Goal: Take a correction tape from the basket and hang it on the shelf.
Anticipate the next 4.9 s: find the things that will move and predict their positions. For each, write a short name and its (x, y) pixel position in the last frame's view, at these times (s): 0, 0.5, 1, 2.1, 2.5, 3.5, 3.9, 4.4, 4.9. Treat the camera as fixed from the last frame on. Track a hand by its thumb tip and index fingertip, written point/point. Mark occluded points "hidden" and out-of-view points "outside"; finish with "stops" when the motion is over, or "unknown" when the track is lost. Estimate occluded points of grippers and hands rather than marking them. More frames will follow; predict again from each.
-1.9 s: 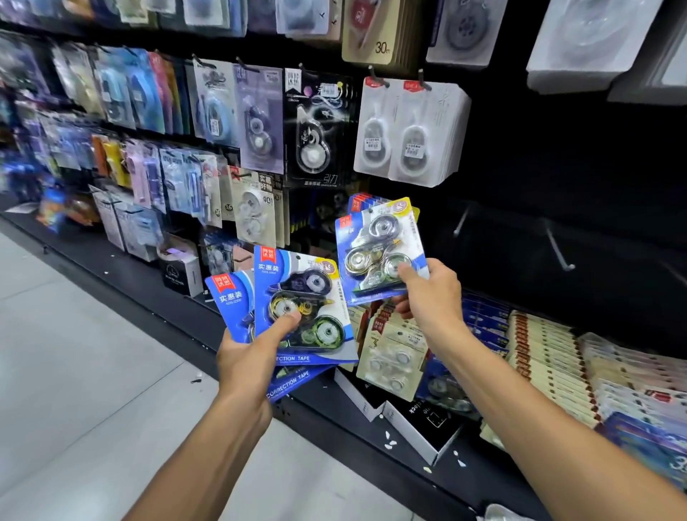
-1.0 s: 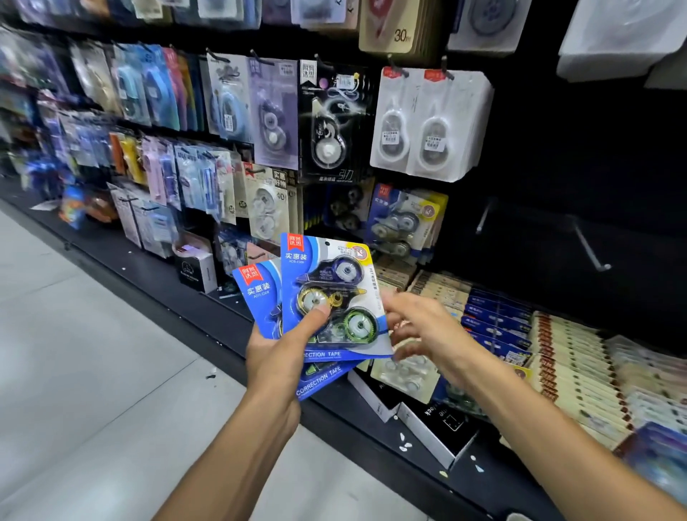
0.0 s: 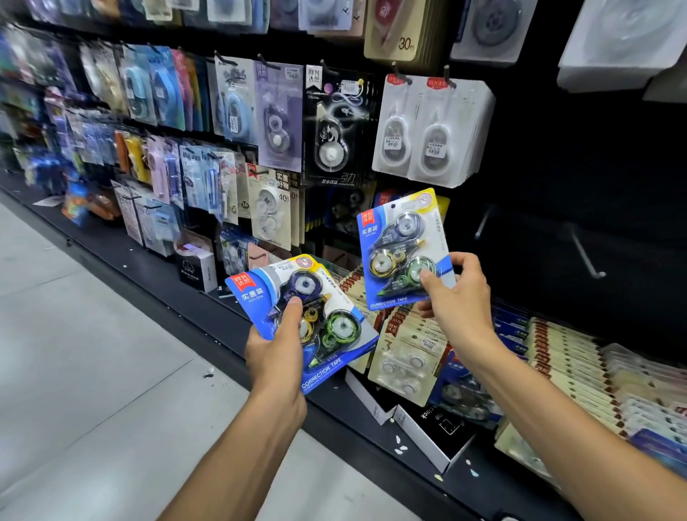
blue correction tape three-pack: (406, 249) (405, 242) (391, 223) hidden hidden hidden hidden hidden hidden
blue correction tape three-pack: (304, 319) (305, 318) (321, 306) (409, 249) (406, 243) (418, 222) hidden hidden hidden
blue correction tape three-pack: hidden hidden hidden (316, 314) (315, 311) (384, 256) (402, 248) (401, 239) (401, 232)
blue correction tape three-pack: hidden hidden hidden hidden hidden (322, 304) (317, 304) (318, 303) (328, 291)
left hand: (296, 297)/(287, 300) (297, 294)/(288, 299) (316, 291)/(309, 297) (292, 295)/(292, 298) (293, 294)/(295, 297) (300, 303)/(307, 296) (293, 304)/(300, 296) (295, 303)/(302, 296) (312, 295)/(318, 283)
right hand: (426, 269)/(441, 260) (425, 257)/(426, 245) (356, 301)/(361, 298) (435, 252)/(445, 255) (431, 255)/(434, 233) (413, 267)/(414, 270) (428, 257)/(432, 263) (416, 253)/(411, 242) (385, 287)/(385, 283)

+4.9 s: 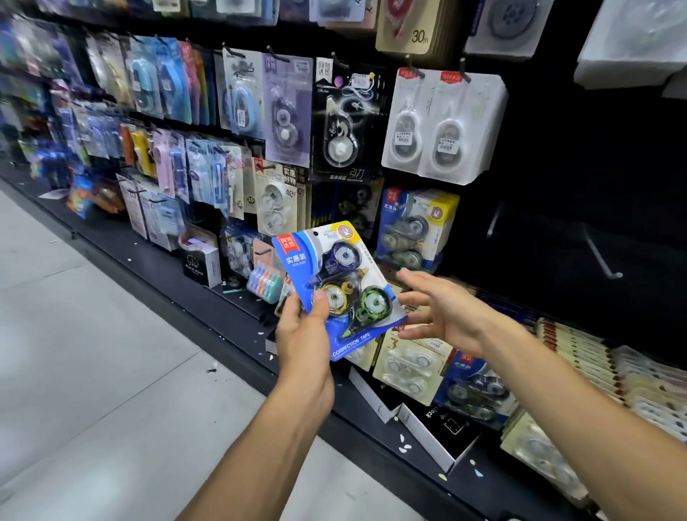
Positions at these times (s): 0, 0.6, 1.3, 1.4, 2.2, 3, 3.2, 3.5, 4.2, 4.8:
blue correction tape three-pack: (339, 288) (418, 250) (415, 251) (418, 247) (437, 241) hidden hidden hidden hidden hidden
left hand: (321, 292)/(327, 279) (375, 325)/(320, 278) (398, 338)/(335, 276) (396, 334)/(333, 275) (564, 383)/(494, 303) unknown
right hand: (395, 284)/(395, 281) (441, 268)/(447, 268) (429, 259)/(453, 250) (428, 256)/(441, 252) (531, 390)/(567, 339) unknown

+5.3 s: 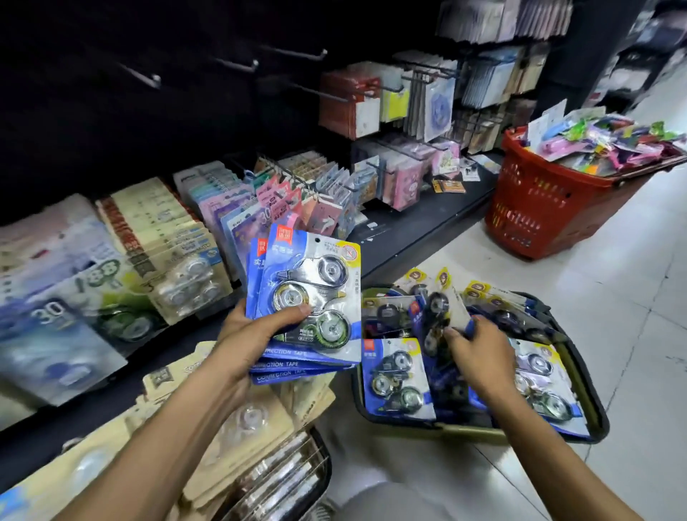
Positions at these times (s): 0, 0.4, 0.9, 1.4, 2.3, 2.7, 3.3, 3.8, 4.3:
blue correction tape three-pack: (442, 320) (167, 249) hidden hidden hidden hidden hidden hidden hidden
blue correction tape three-pack: (309, 294) outside hidden hidden hidden hidden hidden hidden hidden
left hand: (316, 316)/(297, 294) outside unknown
right hand: (448, 328)/(460, 336) (211, 275)/(215, 274) unknown

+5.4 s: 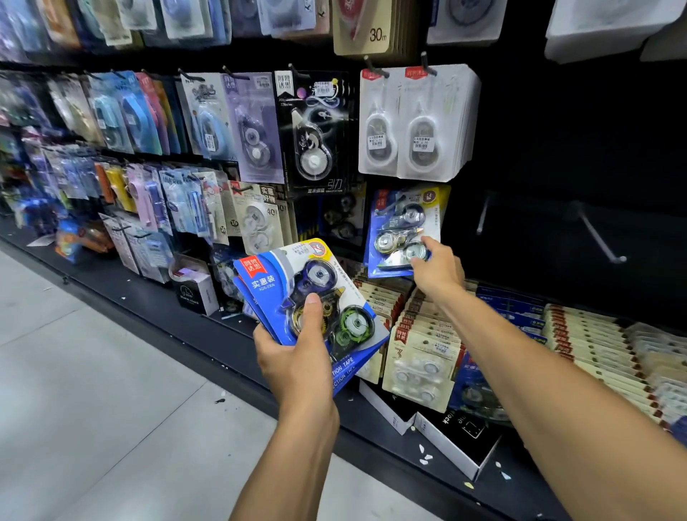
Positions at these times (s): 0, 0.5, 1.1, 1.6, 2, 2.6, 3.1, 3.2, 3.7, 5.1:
blue correction tape three-pack: (315, 306) (322, 302) (382, 269) (404, 260) (403, 248) (398, 238) hidden hidden hidden hidden
blue correction tape three-pack: hidden hidden (317, 318) (306, 318) (308, 315) (344, 309) (390, 259) (393, 260) (394, 249) hidden
blue correction tape three-pack: hidden hidden hidden hidden hidden hidden (282, 310) (286, 309) (283, 307) (402, 258)
left hand: (310, 295)/(294, 307) (319, 290)/(298, 297) (293, 305)/(295, 311) (281, 301)/(284, 310) (280, 300)/(285, 307) (317, 292)/(312, 301) (259, 317)/(268, 315) (259, 315)/(268, 314) (258, 318)/(270, 314) (381, 340)/(317, 295)
right hand: (416, 257)/(426, 236) (411, 290)/(412, 275) (415, 270)/(420, 278) (433, 254)/(447, 262) (428, 270)/(422, 256) (366, 310)/(368, 295) (411, 249)/(420, 250) (413, 249)/(425, 244) (410, 283)/(407, 248) (429, 256)/(439, 263)

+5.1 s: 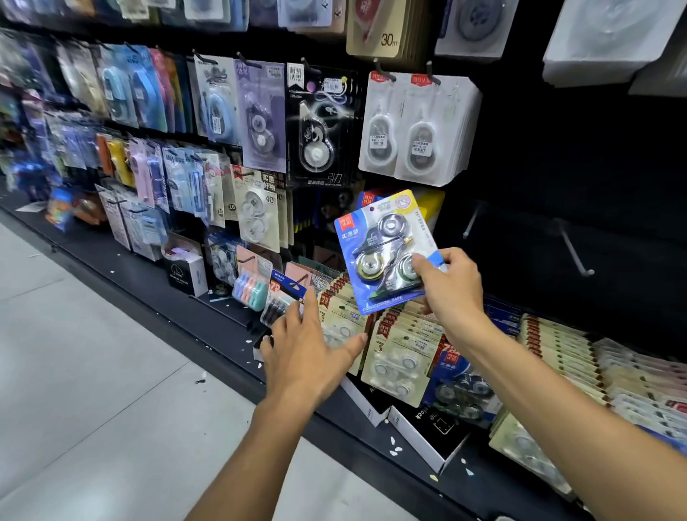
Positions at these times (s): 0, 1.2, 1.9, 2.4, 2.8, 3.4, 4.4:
blue correction tape three-pack: (391, 251) (439, 252) hidden hidden hidden hidden hidden
left hand: (364, 327)/(307, 281) outside/(618, 335) unknown
right hand: (416, 253)/(425, 261) outside unknown

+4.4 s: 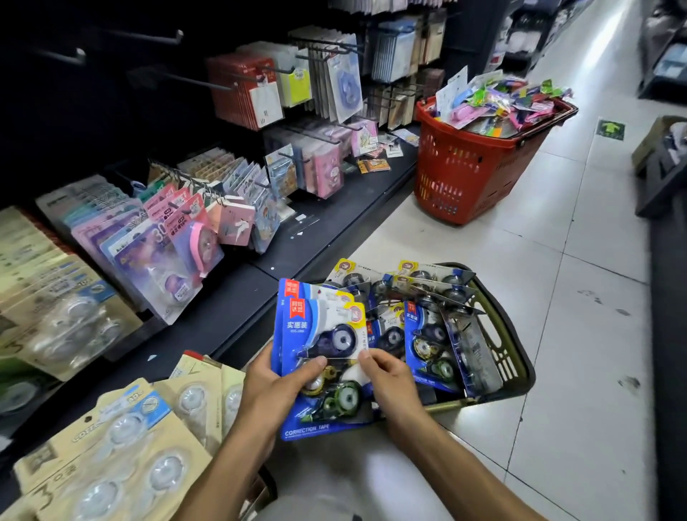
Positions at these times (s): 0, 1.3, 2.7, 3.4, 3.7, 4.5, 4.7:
stack of blue correction tape packs: (325, 360) (276, 370) (271, 361) (234, 363) (235, 361) (188, 359) (130, 369)
small bunch of blue correction tape packs: hidden hidden hidden (339, 373) (340, 372) (364, 337) (311, 287)
left hand: (322, 359)/(306, 343) (290, 367)/(269, 350) (272, 354)/(249, 342) (225, 357)/(209, 345) (226, 355)/(211, 343) (181, 349)/(165, 339) (136, 350)/(120, 340)
right hand: (365, 350)/(356, 360) (313, 359)/(307, 345) (330, 342)/(315, 351) (344, 371)/(364, 374) (333, 374)/(360, 375) (365, 350)/(372, 336) (328, 311)/(323, 284)

